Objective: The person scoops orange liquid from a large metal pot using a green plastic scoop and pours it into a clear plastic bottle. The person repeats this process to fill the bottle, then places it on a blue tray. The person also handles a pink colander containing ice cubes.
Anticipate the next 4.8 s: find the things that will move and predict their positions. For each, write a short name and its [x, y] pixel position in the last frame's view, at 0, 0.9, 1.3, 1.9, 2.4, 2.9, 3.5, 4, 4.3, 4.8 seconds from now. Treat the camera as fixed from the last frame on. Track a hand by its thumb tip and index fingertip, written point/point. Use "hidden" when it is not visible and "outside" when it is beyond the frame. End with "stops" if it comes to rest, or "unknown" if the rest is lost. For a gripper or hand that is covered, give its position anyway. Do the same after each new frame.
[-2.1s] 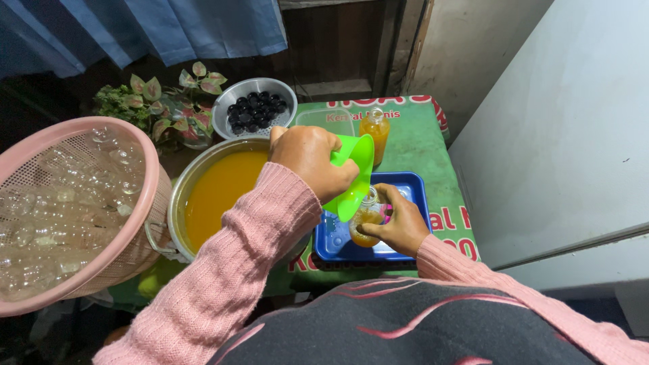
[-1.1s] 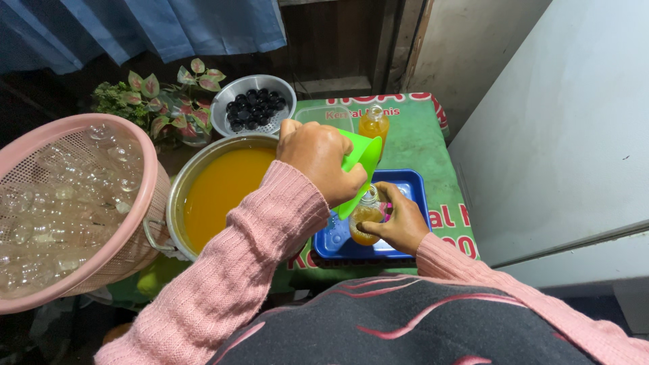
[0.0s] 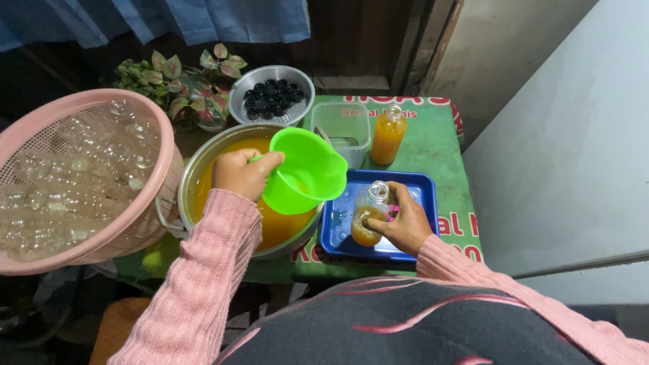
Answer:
green plastic scoop: [302, 170] [243, 187] [251, 195] [261, 195] [276, 210] [277, 201] [293, 172] [311, 165] [319, 169] [331, 178]
left hand: [278, 156]/[266, 179] [232, 177]/[216, 181] [250, 190]/[234, 185] [267, 201]/[255, 199] [268, 197]/[252, 194] [256, 190]/[248, 204] [268, 161]/[256, 180] [288, 153]/[273, 171] [299, 155]/[286, 170] [316, 162]/[302, 174]

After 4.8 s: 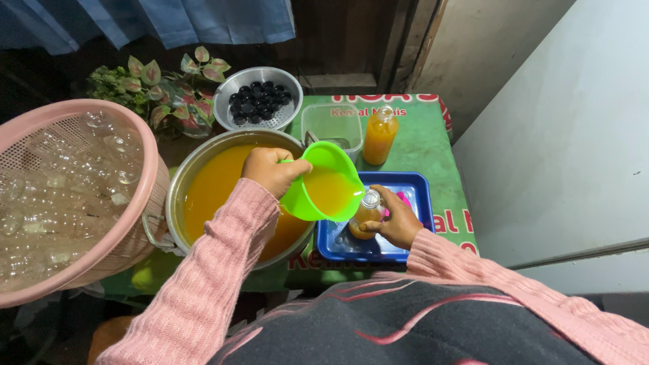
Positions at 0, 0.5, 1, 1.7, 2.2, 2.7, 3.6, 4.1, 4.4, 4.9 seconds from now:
green plastic scoop: [322, 182] [330, 181] [328, 180] [328, 181] [327, 182] [327, 169] [316, 133] [317, 131] [317, 129] [322, 125]
clear plastic bottle: [366, 216] [366, 217] [365, 216] [365, 216] [367, 215] [370, 216] [370, 195] [372, 196] stops
left hand: [307, 167]/[294, 180] [316, 164]/[304, 176] [315, 164]/[303, 176] [317, 165]/[305, 176] [312, 165]/[301, 178] [307, 148]/[295, 163] [289, 95]/[283, 106] [290, 92]/[282, 108] [293, 89]/[282, 107] [297, 86]/[285, 104]
right hand: [364, 227]/[373, 186] [364, 227]/[372, 186] [364, 227]/[372, 185] [364, 226]/[374, 188] [365, 226]/[377, 188] [366, 221]/[376, 180] [368, 204]/[378, 149] [369, 203]/[380, 147] stops

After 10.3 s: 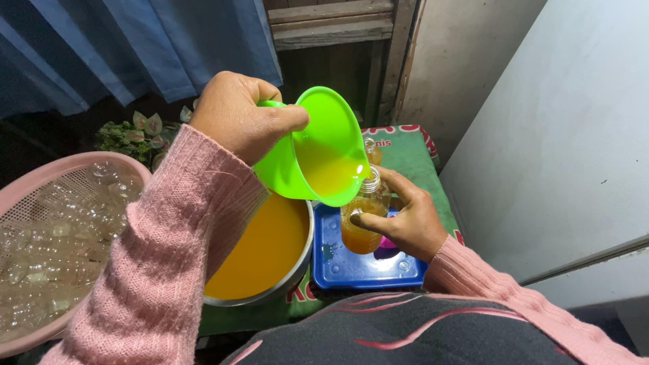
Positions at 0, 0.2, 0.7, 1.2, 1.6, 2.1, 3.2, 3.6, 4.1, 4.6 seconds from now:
left hand: [295, 116]/[283, 131] [299, 117]/[285, 130] [297, 116]/[283, 131] [296, 113]/[284, 130] [295, 116]/[277, 134] [298, 114]/[278, 134] [299, 116]/[283, 130] [300, 116]/[283, 129] [300, 117]/[288, 128] [304, 118]/[292, 117]

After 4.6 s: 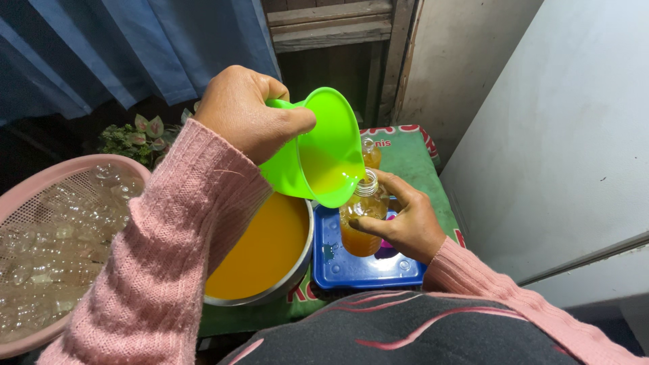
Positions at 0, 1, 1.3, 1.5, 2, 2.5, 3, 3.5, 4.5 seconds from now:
green plastic scoop: [314, 148] [318, 149] [318, 151] [318, 150] [320, 151] [321, 152] [322, 152] [324, 153] [328, 155]
left hand: [303, 118]/[292, 117] [305, 118]/[289, 124] [305, 118]/[291, 121] [306, 121]/[289, 119] [308, 121]/[294, 113] [310, 122]/[298, 118] [314, 123]/[300, 115] [313, 127]/[297, 105] [322, 130]/[310, 118]

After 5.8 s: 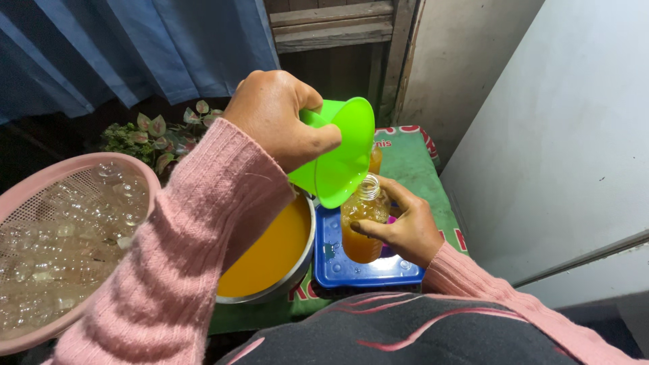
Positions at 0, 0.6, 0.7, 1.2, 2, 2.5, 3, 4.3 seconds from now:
green plastic scoop: [336, 152] [300, 149] [297, 155] [297, 163] [256, 196] [243, 231] [254, 236] [275, 178]
clear plastic bottle: [364, 220] [381, 231] [377, 235] [370, 242] [368, 227] [377, 201] [379, 201] [371, 210]
left hand: [325, 131]/[314, 115] [277, 129]/[272, 147] [272, 136]/[266, 154] [268, 144]/[260, 165] [238, 177]/[234, 190] [242, 218]/[224, 211] [259, 235]/[244, 232] [239, 151]/[237, 161]
right hand: [358, 225]/[366, 178] [371, 232]/[383, 197] [369, 240]/[379, 206] [370, 254]/[370, 216] [363, 239]/[374, 203] [365, 213]/[381, 173] [366, 214]/[383, 172] [361, 227]/[373, 179]

